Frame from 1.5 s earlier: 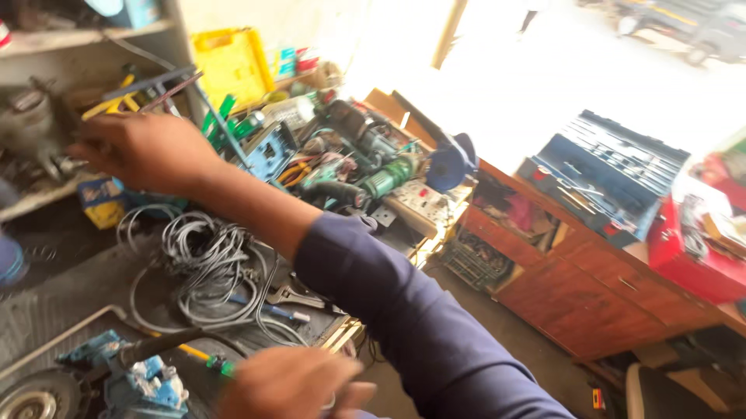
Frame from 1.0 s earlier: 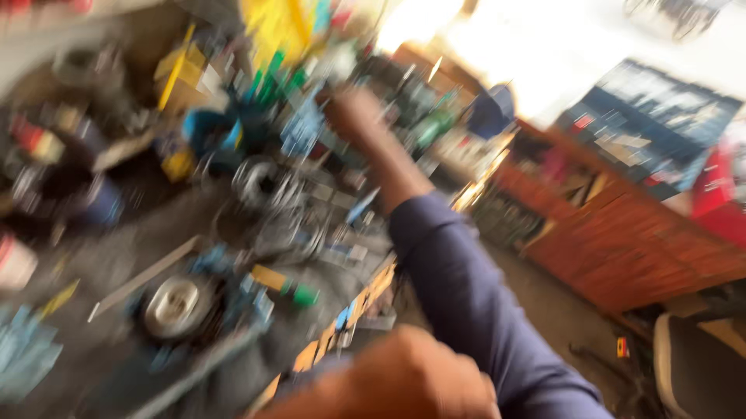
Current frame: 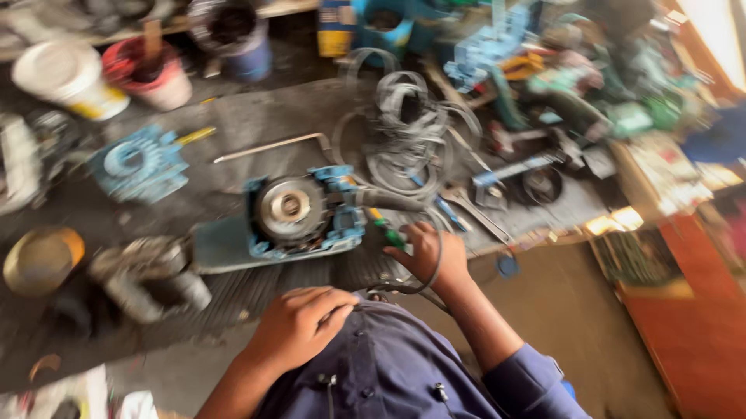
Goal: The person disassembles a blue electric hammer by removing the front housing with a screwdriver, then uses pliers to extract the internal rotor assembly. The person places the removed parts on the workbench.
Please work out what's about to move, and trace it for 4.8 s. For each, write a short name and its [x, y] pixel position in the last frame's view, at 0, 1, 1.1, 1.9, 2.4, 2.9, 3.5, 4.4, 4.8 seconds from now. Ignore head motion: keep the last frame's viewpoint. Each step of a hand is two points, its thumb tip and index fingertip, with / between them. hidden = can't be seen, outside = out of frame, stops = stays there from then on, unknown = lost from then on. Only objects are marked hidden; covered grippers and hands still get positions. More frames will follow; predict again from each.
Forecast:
yellow-handled long-nose pliers: [521, 65] [521, 65] [521, 65] [521, 65] [521, 65] [521, 65] [514, 60] [388, 314] [384, 316]
left hand: [348, 310]/[350, 301] [341, 310]/[341, 302] [340, 303]/[338, 294] [334, 309]/[330, 303] [316, 298]/[318, 289] [302, 323]/[304, 317] [285, 328]/[286, 317] [374, 329]/[415, 290] [364, 304]/[386, 311]
right hand: [389, 253]/[407, 239] [411, 266]/[431, 261] [409, 265]/[432, 259] [425, 243]/[426, 233] [528, 78]/[539, 55] [508, 72]/[517, 16] [525, 55]/[521, 48] [414, 369]/[408, 365] [364, 350]/[391, 325]

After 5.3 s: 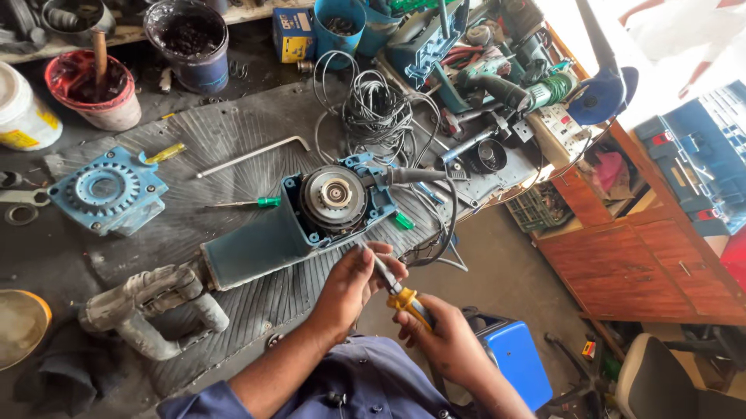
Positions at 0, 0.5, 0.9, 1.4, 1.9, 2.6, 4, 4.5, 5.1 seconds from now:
yellow-handled long-nose pliers: [403, 299] [404, 287] [407, 280] [401, 285] [404, 288] [401, 294] [376, 325] [401, 332] [391, 317]
left hand: [367, 253]/[388, 250] [363, 249]/[384, 253] [354, 234]/[386, 240] [358, 225]/[372, 250] [363, 223]/[369, 257] [358, 225]/[361, 266] [336, 259]/[349, 257] [326, 265]/[344, 263] [338, 277]/[375, 270]
right hand: [397, 317]/[398, 316] [401, 305]/[413, 313] [402, 299]/[415, 295] [398, 303]/[395, 304] [400, 306]/[405, 306] [395, 311]/[400, 304] [377, 355]/[369, 328] [396, 358]/[394, 326] [372, 317]/[389, 279]

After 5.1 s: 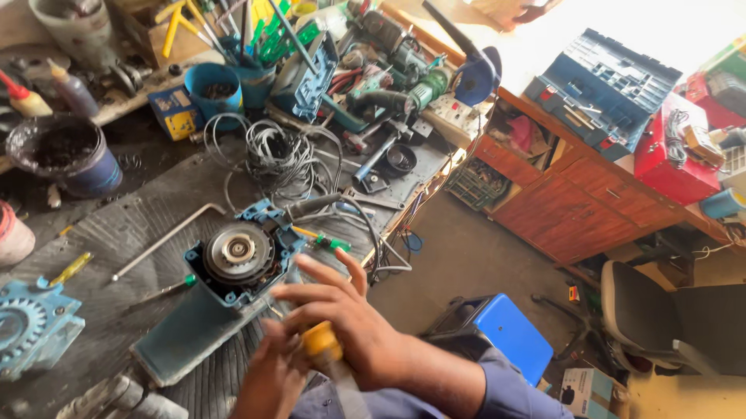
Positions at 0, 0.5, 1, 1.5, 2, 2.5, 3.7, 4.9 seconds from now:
blue electric hammer body: [192, 326] [192, 326] [204, 327] [238, 323] [244, 341] [249, 343] [210, 357] [238, 333]
yellow-handled long-nose pliers: [324, 349] [255, 336] [125, 360] [116, 321] [187, 255] [208, 263] [197, 241] [182, 292]
rotor assembly with fan and black shroud: [238, 253] [238, 253] [258, 277] [303, 327] [305, 333] [310, 337] [299, 335] [299, 335]
left hand: [273, 329]/[315, 306] [242, 353]/[272, 307] [107, 350]/[134, 330] [69, 319]/[95, 294] [127, 243]/[170, 217] [149, 251]/[203, 235] [189, 216]/[185, 226] [175, 273]/[139, 289]
right hand: [291, 360]/[289, 319] [270, 308]/[225, 225] [264, 324]/[244, 238] [324, 353]/[289, 284] [329, 354]/[291, 291] [336, 357]/[292, 297] [327, 356]/[282, 291] [353, 247]/[345, 237]

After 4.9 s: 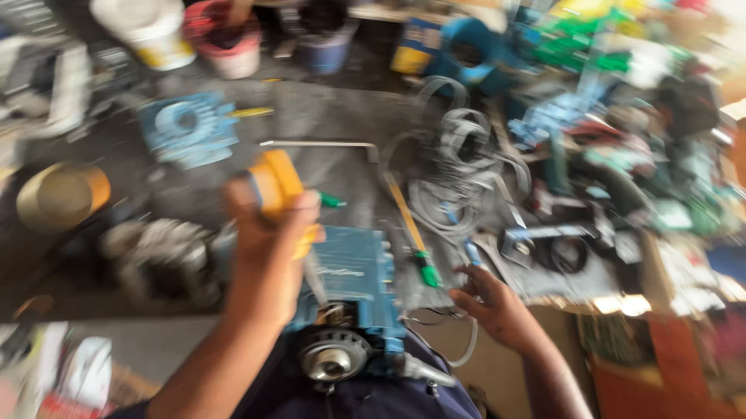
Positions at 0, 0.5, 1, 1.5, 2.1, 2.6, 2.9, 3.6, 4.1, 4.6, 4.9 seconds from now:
blue electric hammer body: [280, 274] [280, 274] [280, 274] [261, 259] [265, 267] [270, 248] [279, 232] [259, 232] [259, 228] [263, 229] [275, 235]
yellow-handled long-nose pliers: [291, 221] [287, 214] [283, 207] [275, 210] [265, 200] [189, 150] [271, 165] [270, 193] stops
rotor assembly with fan and black shroud: [333, 355] [329, 353] [325, 350] [321, 348] [307, 351] [323, 314] [344, 241] [302, 233] [309, 227] [353, 153] [401, 220]
right hand: [452, 298]/[453, 278] outside [614, 391]/[632, 388] [305, 234]/[285, 266] [317, 293]/[305, 280] [352, 242]/[354, 238] [369, 185]/[367, 183] [322, 274]/[305, 185] [333, 270]/[314, 188] [366, 220]/[398, 62] [479, 227]/[507, 169]

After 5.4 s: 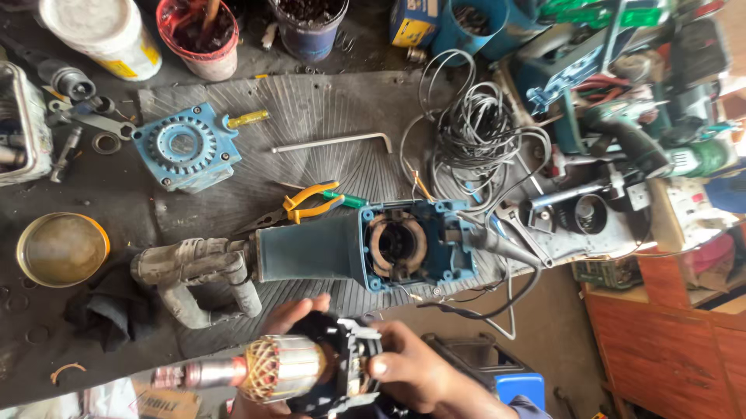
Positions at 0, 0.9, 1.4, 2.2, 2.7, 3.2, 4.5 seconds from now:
rotor assembly with fan and black shroud: [297, 367] [296, 329] [296, 334] [230, 298] [330, 107] [358, 106] [341, 96]
left hand: [301, 388]/[304, 308] [316, 365]/[278, 287] [319, 373]/[282, 287] [232, 316]/[239, 271] [335, 137]/[317, 104] [360, 117]/[354, 94] [371, 175]/[381, 157]
right hand: [381, 366]/[343, 348] [351, 332]/[312, 336] [351, 335]/[312, 334] [444, 401]/[385, 357] unknown

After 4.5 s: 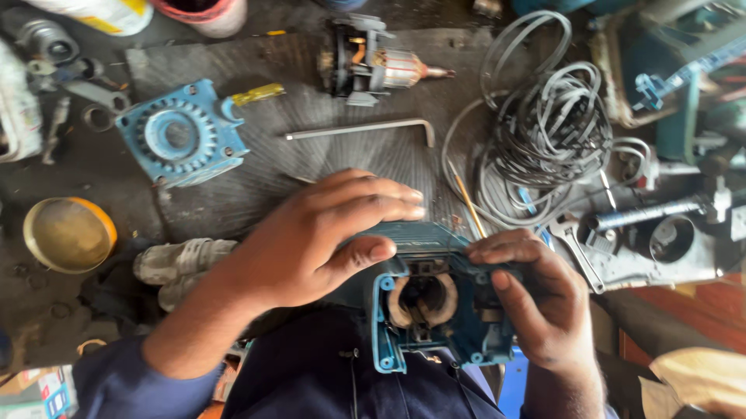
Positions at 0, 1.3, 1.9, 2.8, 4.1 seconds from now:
blue electric hammer body: [350, 268] [331, 277] [336, 283] [335, 282] [329, 276]
left hand: [399, 257]/[417, 214] [416, 281]/[443, 229] [417, 321]/[405, 258] [377, 354]/[380, 305] [381, 317]/[390, 257]
right hand: [497, 277]/[487, 263] [495, 265]/[485, 255] [496, 274]/[489, 261] [502, 311]/[503, 300] [512, 257]/[527, 242]

